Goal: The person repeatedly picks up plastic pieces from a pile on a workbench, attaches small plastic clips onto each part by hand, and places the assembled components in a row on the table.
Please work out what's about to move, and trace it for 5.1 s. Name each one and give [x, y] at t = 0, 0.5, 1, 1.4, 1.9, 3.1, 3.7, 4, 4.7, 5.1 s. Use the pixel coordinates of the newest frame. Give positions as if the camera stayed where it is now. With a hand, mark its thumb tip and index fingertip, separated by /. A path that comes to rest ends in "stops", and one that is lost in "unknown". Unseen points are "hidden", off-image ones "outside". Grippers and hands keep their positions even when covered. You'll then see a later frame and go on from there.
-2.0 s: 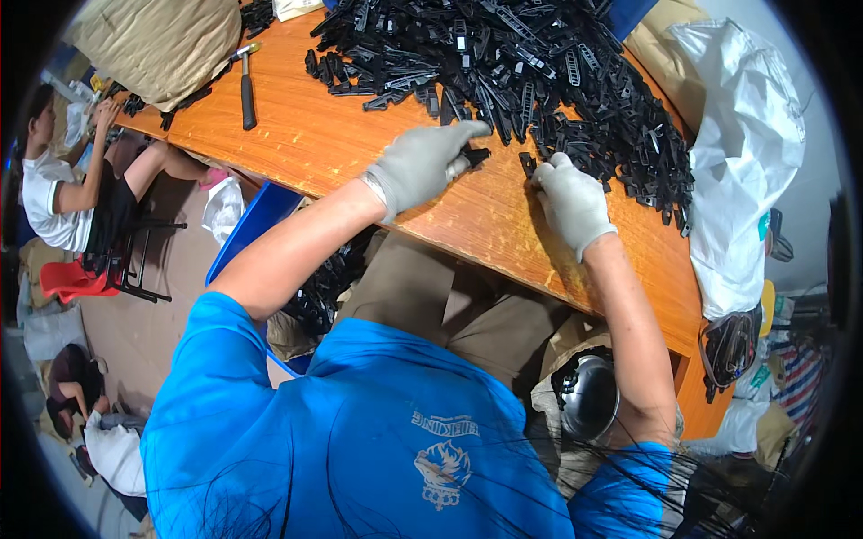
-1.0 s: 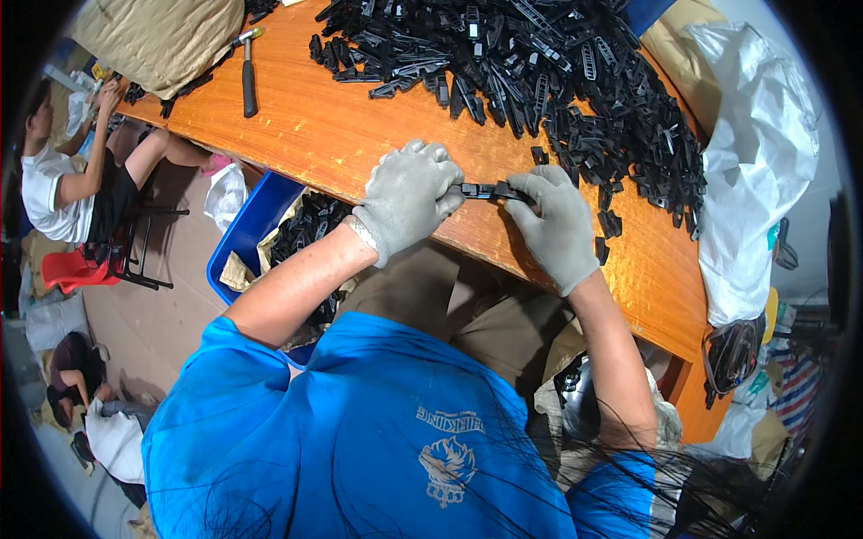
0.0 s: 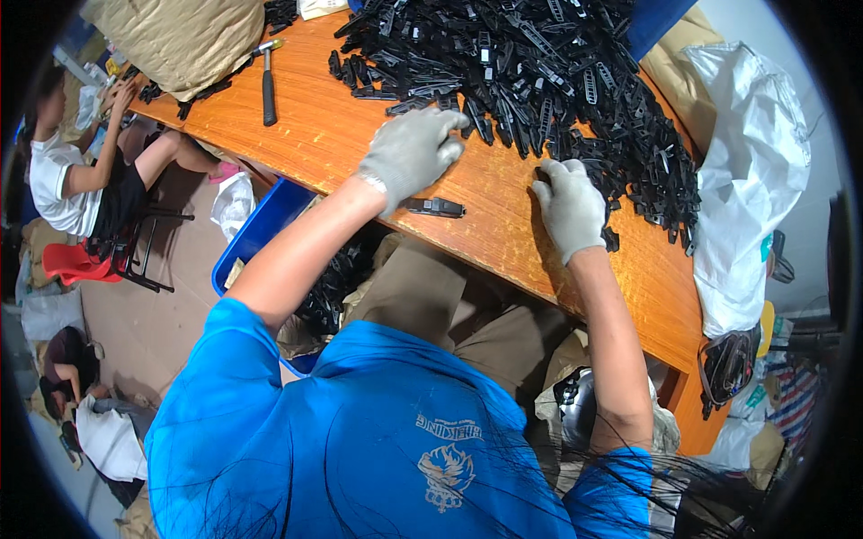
long black plastic part: hidden [471, 140] [457, 163] [458, 179] [462, 182] [467, 204] stops
long black plastic part: hidden hidden hidden hidden hidden [490, 159] [486, 172] [483, 179] [473, 169] [481, 192]
small black plastic clip: [542, 174] [528, 197] [529, 205] [531, 210] [487, 187] hidden hidden hidden hidden hidden
small black plastic clip: hidden hidden hidden hidden hidden [574, 203] [556, 205] [546, 207] [481, 174] hidden
left hand: [458, 147]/[462, 127] [461, 150]/[447, 149] [455, 153]/[463, 149] [439, 178]/[441, 165] [444, 188]/[444, 181] [475, 161]/[474, 152] [468, 164]/[491, 162] [460, 178]/[467, 165] [459, 177]/[460, 170] [494, 147]/[506, 136]
right hand: [540, 181]/[545, 169] [538, 204]/[530, 193] [536, 213]/[530, 203] [533, 219]/[534, 207] [486, 199]/[486, 186] [562, 201]/[576, 194] [560, 224]/[548, 209] [542, 215]/[549, 205] [475, 184]/[484, 180] [551, 192]/[555, 177]

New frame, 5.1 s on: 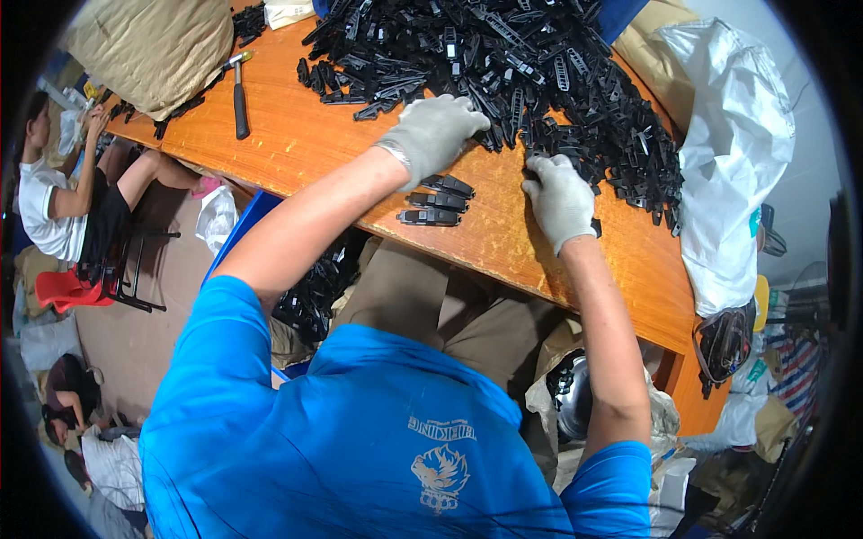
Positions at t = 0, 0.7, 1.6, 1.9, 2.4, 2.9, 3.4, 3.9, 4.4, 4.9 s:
long black plastic part: hidden [442, 152] [452, 159] [454, 175] [463, 184] stops
long black plastic part: hidden hidden hidden hidden [490, 138] [468, 153] [469, 164] [475, 177] stops
long black plastic part: hidden hidden hidden hidden hidden hidden hidden [493, 138] [489, 149] [488, 159]
small black plastic clip: [531, 172] [524, 202] [463, 164] [467, 182] hidden hidden hidden hidden hidden hidden
small black plastic clip: hidden hidden hidden hidden [514, 161] [515, 165] [491, 168] hidden hidden hidden
left hand: [463, 142]/[475, 129] [443, 145]/[442, 118] [443, 167]/[443, 158] [434, 175]/[442, 164] [494, 153]/[483, 138] [455, 154]/[456, 143] [454, 165]/[457, 153] [464, 155]/[476, 141] [487, 145]/[480, 140] [480, 147]/[498, 140]
right hand: [525, 182]/[529, 166] [505, 204]/[516, 195] [469, 170]/[473, 160] [477, 188]/[476, 180] [523, 172]/[531, 165] [510, 170]/[519, 160] [490, 174]/[494, 168] [541, 170]/[537, 158] [531, 191]/[532, 184] [519, 186]/[525, 170]

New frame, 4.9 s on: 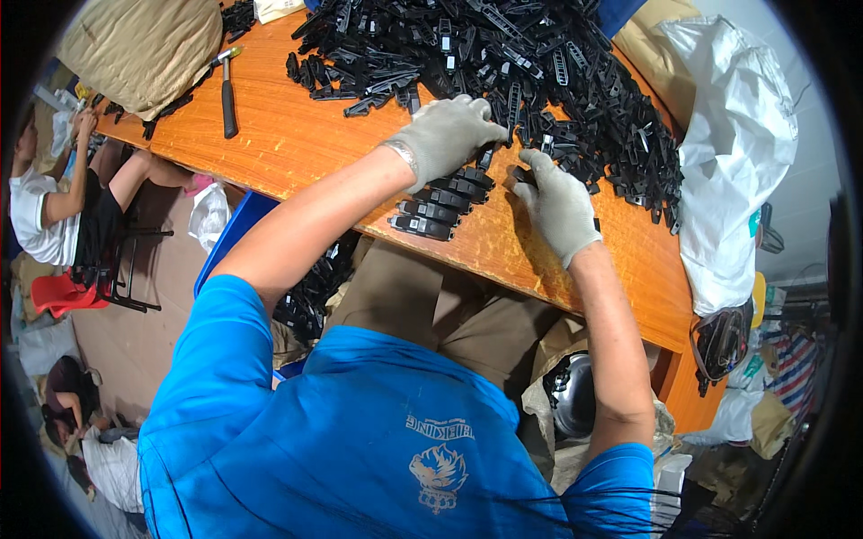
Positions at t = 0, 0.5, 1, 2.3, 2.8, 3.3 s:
long black plastic part: hidden hidden hidden [369, 106] [379, 105] [386, 136]
small black plastic clip: [522, 175] [501, 162] [486, 155] hidden hidden hidden
left hand: [477, 143]/[496, 136] [465, 162]/[464, 145] [465, 158]/[463, 146] [330, 153]/[329, 132] [377, 122]/[374, 96] [379, 146]/[367, 145]
right hand: [516, 184]/[523, 167] [501, 172]/[507, 158] [484, 164]/[489, 154] [552, 205]/[557, 180] [527, 190]/[529, 179] [510, 197]/[512, 182]

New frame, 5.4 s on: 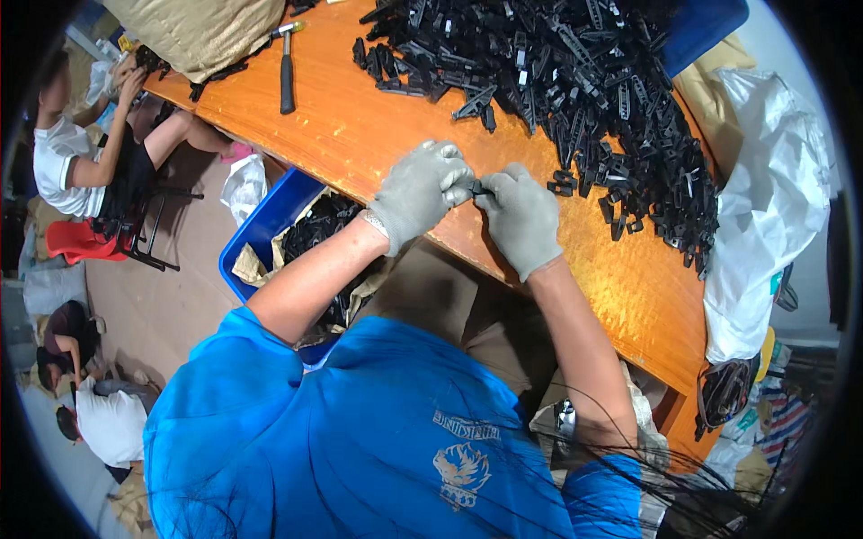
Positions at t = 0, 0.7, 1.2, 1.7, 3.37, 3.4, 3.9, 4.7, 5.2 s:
long black plastic part: [472, 189] [481, 224] stops
long black plastic part: hidden [478, 109] [471, 144] [479, 182] [495, 210] stops
long black plastic part: hidden hidden hidden hidden hidden hidden [497, 172] [484, 168] [492, 197]
small black plastic clip: hidden [539, 198] [529, 218] [502, 185] hidden hidden hidden hidden hidden
small black plastic clip: hidden hidden hidden hidden [537, 202] [538, 203] [544, 198] [489, 170] hidden
left hand: [463, 189]/[466, 182] [467, 119]/[462, 94] [451, 132]/[468, 121] [458, 182]/[459, 169] [470, 110]/[473, 103] [470, 112]/[473, 105] [479, 157]/[481, 140] [457, 160]/[461, 153] [466, 112]/[458, 104]
right hand: [483, 199]/[487, 189] [529, 203]/[533, 190] [530, 226]/[535, 215] [502, 196]/[504, 181] [553, 215]/[546, 202] [553, 218]/[547, 204] [547, 212]/[550, 201] [492, 183]/[492, 170] [557, 185]/[556, 172]

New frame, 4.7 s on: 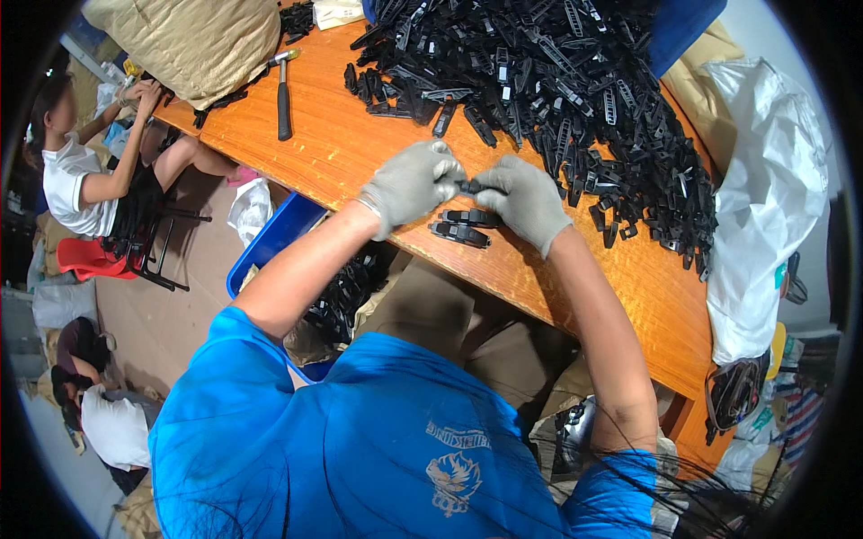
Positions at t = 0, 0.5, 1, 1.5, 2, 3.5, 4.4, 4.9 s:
long black plastic part: [465, 186] [474, 216] stops
long black plastic part: [444, 119] [451, 109] [482, 169] [483, 180] [484, 174] [488, 213] stops
long black plastic part: hidden [480, 125] [480, 125] [480, 125] [480, 125] [496, 178] [500, 204] [500, 204]
small black plastic clip: [549, 185] [546, 184] [544, 193] [509, 184] [494, 176] hidden hidden hidden
left hand: [446, 179]/[449, 172] [451, 132]/[444, 124] [468, 159]/[477, 148] [468, 183]/[465, 170] [474, 176]/[470, 170] [480, 180]/[480, 169] [499, 178]/[509, 165] [527, 170]/[538, 162]
right hand: [480, 200]/[481, 186] [547, 197]/[545, 184] [534, 200]/[537, 184] [514, 195]/[519, 186] [495, 185]/[498, 176] [511, 195]/[521, 181] [562, 211]/[569, 190] [590, 233]/[601, 215]

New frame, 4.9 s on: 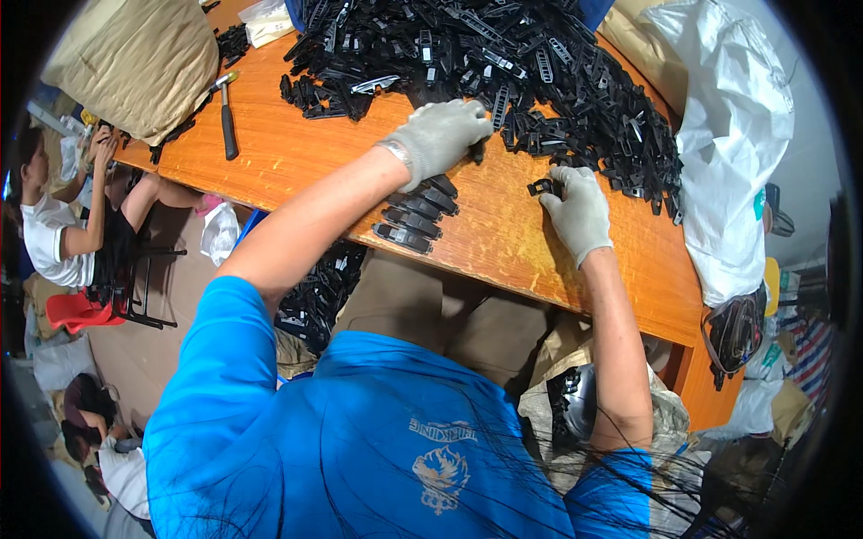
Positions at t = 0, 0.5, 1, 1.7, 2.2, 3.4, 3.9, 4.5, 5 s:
long black plastic part: [479, 146] [466, 152] [449, 164] [427, 180] [385, 206] hidden hidden hidden hidden
long black plastic part: hidden hidden hidden hidden hidden [457, 179] [437, 172] [415, 189] hidden
small black plastic clip: [542, 187] [541, 187] [538, 187] [457, 176] hidden hidden hidden hidden hidden
small black plastic clip: hidden hidden hidden hidden hidden [502, 182] [479, 166] [425, 190] hidden
left hand: [469, 143]/[479, 134] [394, 237]/[396, 217] [482, 169]/[468, 142] [414, 186]/[412, 175] [366, 212]/[366, 198] [447, 178]/[457, 168] [426, 182]/[423, 165] [401, 196]/[400, 184] [433, 128]/[429, 110]
right hand: [546, 194]/[554, 175] [548, 204]/[560, 190] [540, 202]/[548, 187] [455, 189]/[451, 176] [431, 202]/[425, 181] [499, 196]/[509, 184] [474, 177]/[477, 165] [428, 203]/[424, 186] [514, 213]/[526, 200]

